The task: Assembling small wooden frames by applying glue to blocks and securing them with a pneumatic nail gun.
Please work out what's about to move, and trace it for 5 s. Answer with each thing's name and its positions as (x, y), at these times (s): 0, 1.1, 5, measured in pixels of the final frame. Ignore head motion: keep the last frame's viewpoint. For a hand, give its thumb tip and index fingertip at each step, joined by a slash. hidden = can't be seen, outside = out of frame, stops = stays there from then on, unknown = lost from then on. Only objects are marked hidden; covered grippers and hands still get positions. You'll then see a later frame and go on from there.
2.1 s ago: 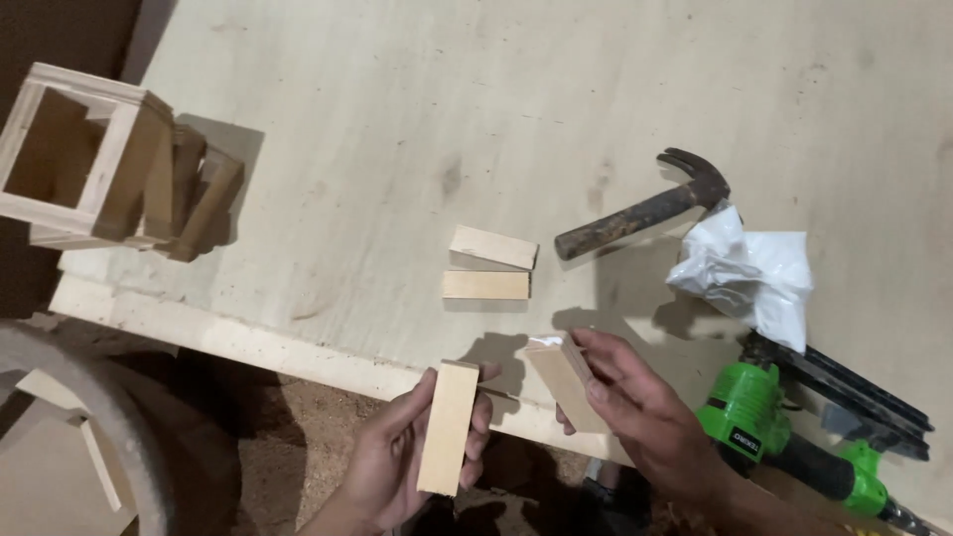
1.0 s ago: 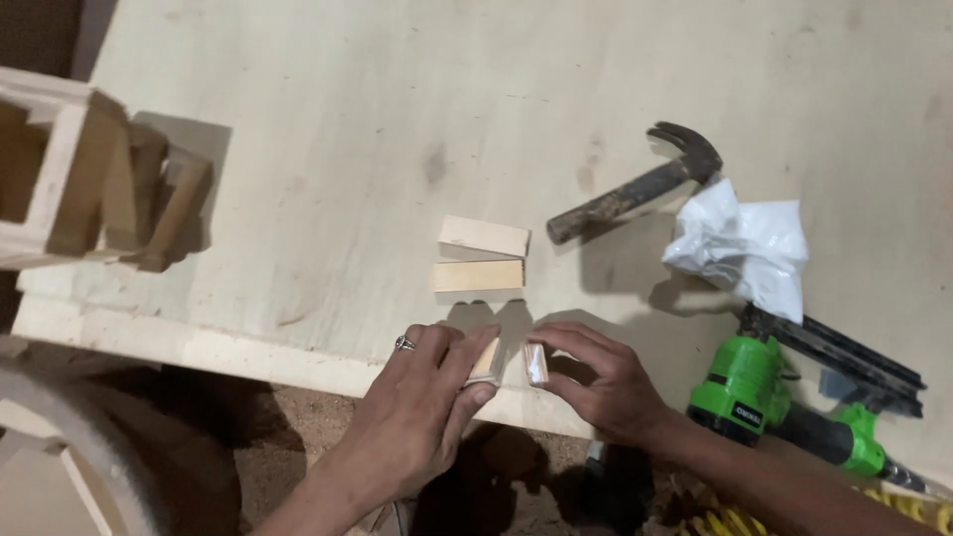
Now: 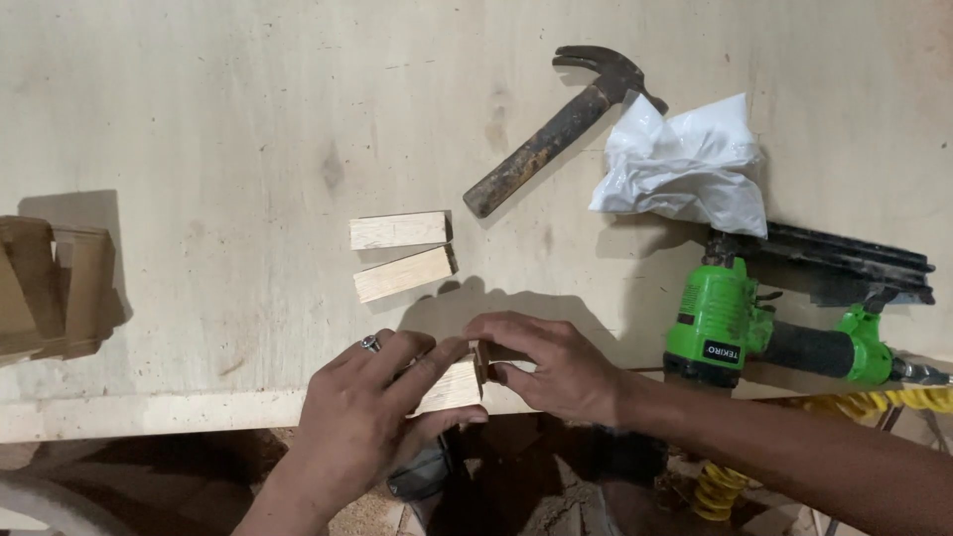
small wooden block: (448, 387) (450, 379) (326, 409)
small wooden block: (479, 362) (485, 359) (411, 298)
green pneumatic nail gun: (774, 325) (774, 325) (943, 230)
left hand: (486, 412)/(463, 344) (473, 394)/(463, 342) (364, 323)/(330, 305)
right hand: (487, 367)/(466, 332) (493, 365)/(467, 328) outside

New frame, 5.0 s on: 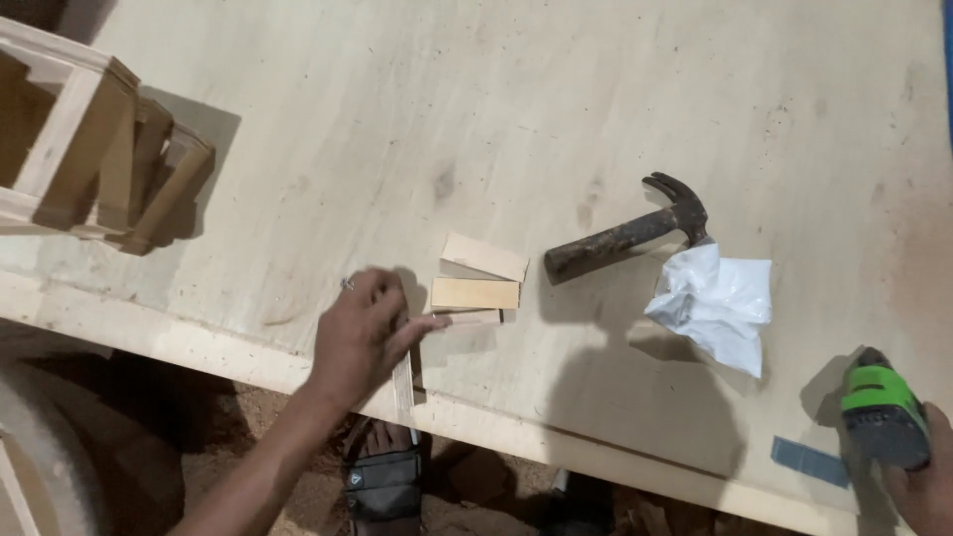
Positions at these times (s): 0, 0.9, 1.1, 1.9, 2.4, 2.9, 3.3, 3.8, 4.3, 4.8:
small wooden block: (404, 390) (419, 372) (419, 372) (419, 372) (419, 372) (419, 372) (419, 372) (462, 362) (507, 353) (568, 384)
small wooden block: (468, 317) (463, 338) (463, 338) (463, 338) (463, 338) (463, 338) (463, 338) (463, 338) hidden hidden
small wooden block: (475, 293) (476, 280) (492, 407) (508, 413) (510, 423) (498, 405) (559, 428) (617, 381) (567, 380) (563, 383)
green pneumatic nail gun: (884, 414) (865, 414) stops
white plastic glue bag: (718, 302) (705, 324) (673, 340) (586, 404) (584, 406) (671, 326) (712, 286) stops
left hand: (439, 324)/(403, 296) (465, 302)/(455, 275) (481, 461)/(494, 392) (476, 437)/(505, 402) (478, 448)/(508, 409) (479, 408)/(534, 412) (538, 437)/(587, 420) (388, 443)/(447, 395) (541, 462)/(530, 311) (589, 426)/(595, 351)
right hand: (891, 454)/(910, 414) (679, 343)/(690, 292) (660, 338)/(666, 336) (578, 416)/(566, 378) (575, 426)/(568, 372) (675, 323)/(701, 268) (555, 427)/(527, 386) (647, 378)/(595, 340) (571, 397)/(563, 352) (562, 388)/(561, 348)

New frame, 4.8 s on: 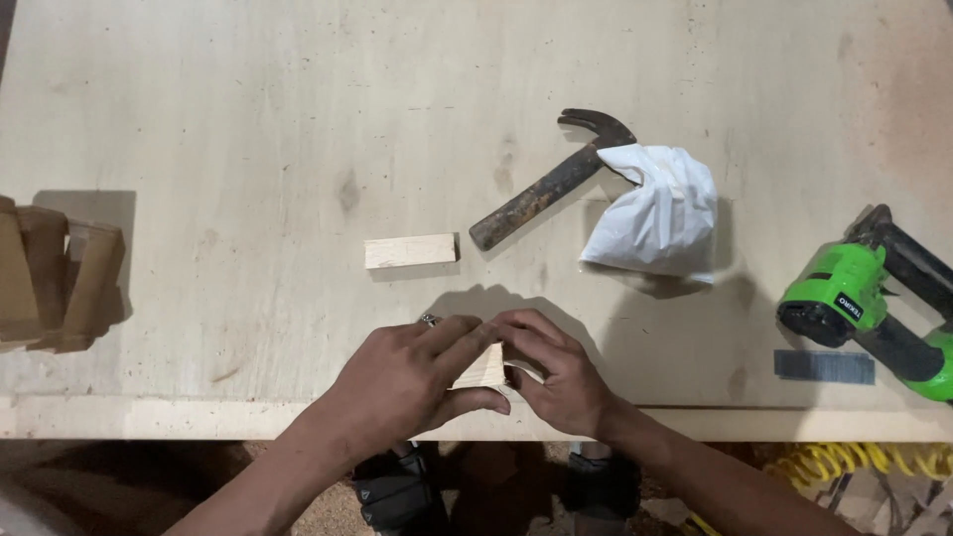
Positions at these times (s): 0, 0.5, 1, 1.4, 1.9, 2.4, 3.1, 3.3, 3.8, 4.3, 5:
small wooden block: (479, 369) (482, 366) (487, 365) (488, 366) (489, 366) (491, 364) (503, 361) (505, 359) (505, 366) (504, 373) hidden
green pneumatic nail gun: (871, 302) (871, 302) (871, 302) (871, 302) (871, 302) (871, 302) (859, 287) (820, 301) (644, 361) (620, 356) (860, 236)
left hand: (510, 406)/(500, 328) (511, 400)/(498, 329) (514, 390)/(500, 330) (509, 387)/(498, 330) (511, 385)/(502, 329) (510, 384)/(494, 335) (518, 379)/(495, 349) (508, 376)/(483, 354) (514, 381)/(493, 353) (516, 378)/(490, 352) (472, 363)/(469, 346)
right hand: (504, 367)/(486, 329) (499, 366)/(488, 327) (505, 360)/(492, 326) (506, 364)/(491, 325) (508, 359)/(490, 325) (536, 374)/(539, 306) (857, 332)/(910, 283) unknown

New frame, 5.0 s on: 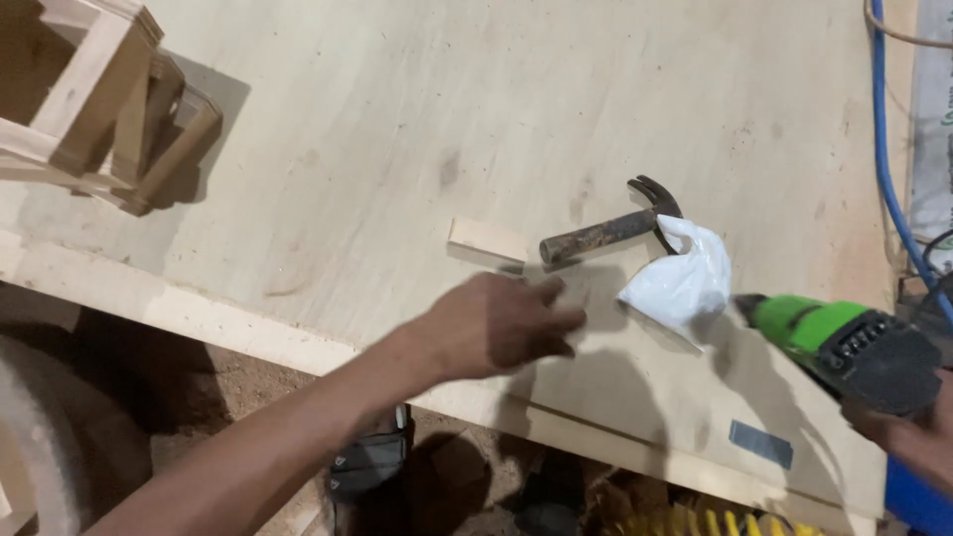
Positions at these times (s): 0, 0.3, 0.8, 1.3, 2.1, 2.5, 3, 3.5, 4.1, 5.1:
small wooden block: hidden hidden hidden hidden hidden hidden (455, 337) (518, 322) (563, 339) (540, 338)
small wooden block: hidden (441, 340) (449, 342) (538, 390) (519, 419) (515, 392) (502, 371) (504, 338) (555, 308) hidden
small wooden block: hidden (485, 281) (485, 282) (554, 317) (543, 348) (520, 311) (505, 289) (579, 318) (614, 348) (577, 365)
small wooden block: (488, 240) (488, 240) (488, 240) (488, 240) (488, 240) (488, 240) (488, 240) (488, 240) (510, 213) (550, 352)
green pneumatic nail gun: (841, 345) (840, 362) (825, 391) stops
white plastic glue bag: (682, 283) (682, 283) (682, 283) (645, 348) (601, 374) (594, 428) (615, 367) (748, 294) stops
left hand: (569, 351)/(559, 338) (467, 257)/(452, 252) (509, 327)/(520, 225) (524, 427)/(547, 302) (513, 459)/(535, 335) (510, 428)/(512, 299) (495, 411)/(495, 275) (495, 352)/(557, 291) (510, 231)/(506, 229) (614, 393)/(579, 297)
right hand: (848, 411)/(845, 383) (832, 392)/(847, 365) (687, 268)/(737, 220) (652, 339)/(644, 307) (575, 390)/(598, 339) (579, 437)/(585, 378) (597, 375)/(611, 338) (571, 355)/(570, 322) (579, 365)/(592, 338) (550, 378)/(570, 339)

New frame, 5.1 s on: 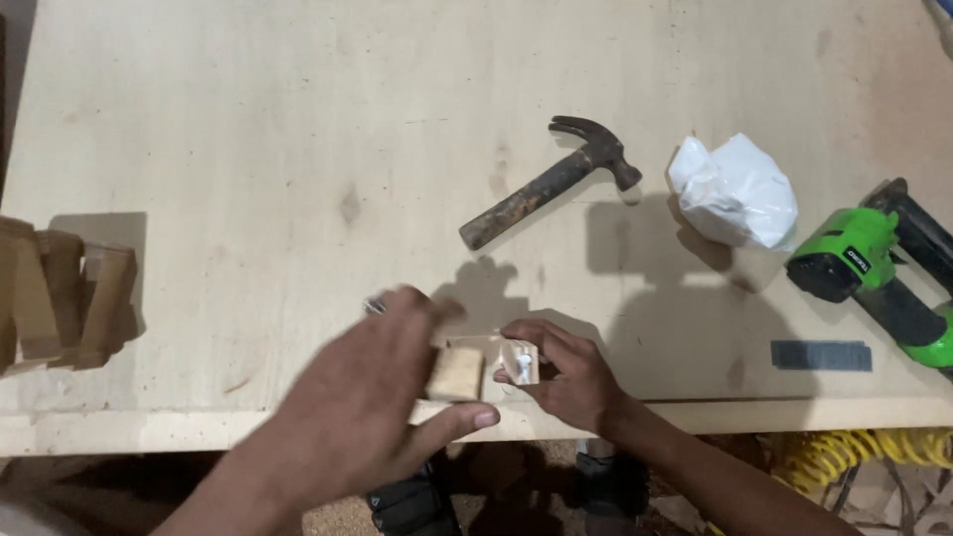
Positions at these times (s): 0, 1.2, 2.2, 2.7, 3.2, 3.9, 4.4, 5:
small wooden block: (451, 374) (516, 375) (517, 372) (526, 367) (536, 370) (542, 365) (539, 364) (439, 355)
green pneumatic nail gun: (876, 271) (876, 271) (880, 263) hidden hidden (708, 358) (696, 349) (751, 285)
left hand: (490, 416)/(457, 308) (548, 401)/(531, 343) (533, 392)/(527, 342) (522, 393)/(513, 347) (528, 390)/(499, 371) (521, 372)/(516, 368) (527, 372)/(517, 364) (522, 367)/(532, 332)
right hand: (500, 382)/(504, 336) (519, 376)/(511, 330) (837, 318)/(913, 265) unknown

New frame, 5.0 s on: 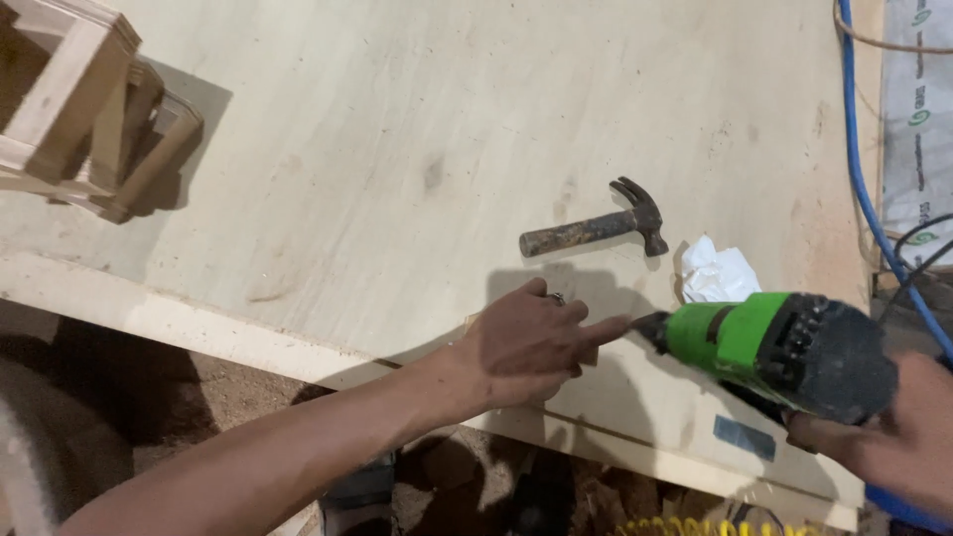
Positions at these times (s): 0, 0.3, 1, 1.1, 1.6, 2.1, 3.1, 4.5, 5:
small wooden block: (510, 330) (469, 309) (416, 296) (428, 307) (485, 360) (489, 345) (492, 342) stops
green pneumatic nail gun: (767, 354) (662, 368) (637, 373) stops
left hand: (588, 361)/(601, 336) (488, 248)/(470, 212) (494, 331)/(445, 264) (520, 433)/(545, 292) (520, 385)/(532, 309) (506, 365)/(517, 301) (514, 366)/(516, 303) (492, 354)/(501, 305) (503, 356)/(485, 320)
right hand: (796, 432)/(798, 431) (660, 423)/(672, 323) (476, 346)/(471, 322) (474, 353)/(466, 332) (488, 391)/(471, 325) (498, 352)/(483, 310) (486, 355)/(490, 322) (533, 406)/(523, 364) (587, 440)/(633, 343)

